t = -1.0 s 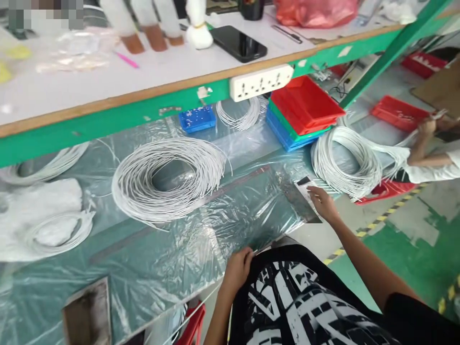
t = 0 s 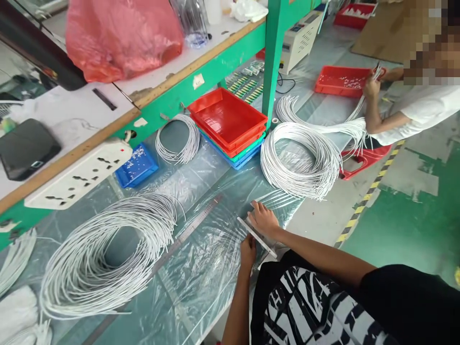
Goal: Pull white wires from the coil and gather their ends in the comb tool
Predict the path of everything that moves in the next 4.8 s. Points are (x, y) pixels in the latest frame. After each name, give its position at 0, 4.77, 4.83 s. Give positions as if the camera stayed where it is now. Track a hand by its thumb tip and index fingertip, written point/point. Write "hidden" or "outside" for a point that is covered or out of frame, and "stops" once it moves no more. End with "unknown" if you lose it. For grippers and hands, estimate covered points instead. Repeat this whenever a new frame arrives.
left hand: (253, 238)/(257, 237) outside/(179, 340) outside/(182, 338)
right hand: (250, 213)/(252, 204) (197, 282)/(203, 269) (206, 283)/(213, 271)

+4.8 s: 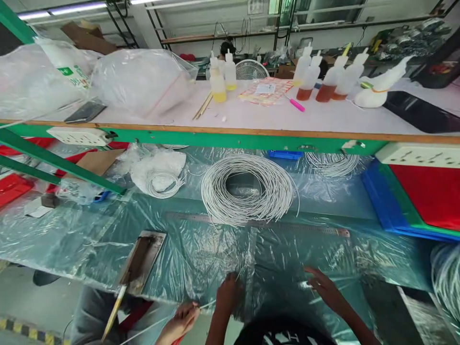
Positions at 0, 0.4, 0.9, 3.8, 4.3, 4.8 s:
metal comb tool plate: (424, 316) (424, 316) (405, 300) hidden hidden hidden
white wire: (210, 304) (230, 294) (325, 294) outside (284, 286) (251, 182)
left hand: (237, 286)/(236, 275) (255, 277)/(256, 283) (369, 291)/(369, 297) (333, 323)/(323, 308) unknown
right hand: (308, 274)/(300, 267) (358, 305)/(343, 295) (416, 285)/(422, 275) unknown

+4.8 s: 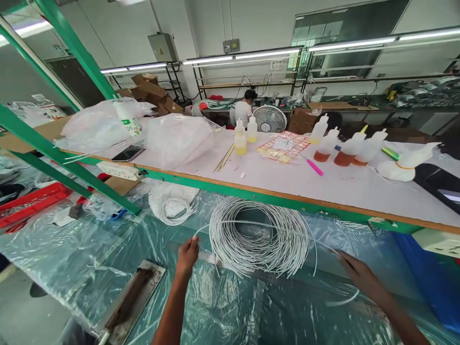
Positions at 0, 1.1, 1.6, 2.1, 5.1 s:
right hand: (336, 256)/(328, 255) outside outside outside outside

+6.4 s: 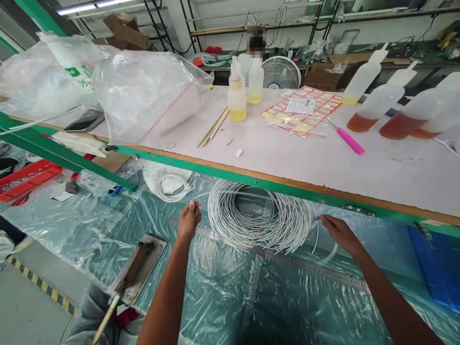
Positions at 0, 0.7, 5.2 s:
left hand: (195, 198)/(200, 205) (211, 298)/(205, 293) unknown
right hand: (320, 216)/(314, 221) (328, 330)/(322, 311) unknown

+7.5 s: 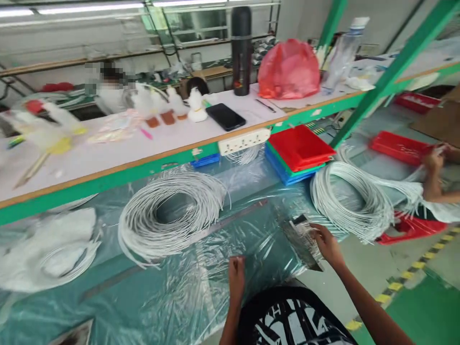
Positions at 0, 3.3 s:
white wire: (224, 299) (168, 211)
left hand: (241, 258)/(245, 265) (99, 259)/(116, 263)
right hand: (314, 231)/(308, 225) (213, 197)/(216, 200)

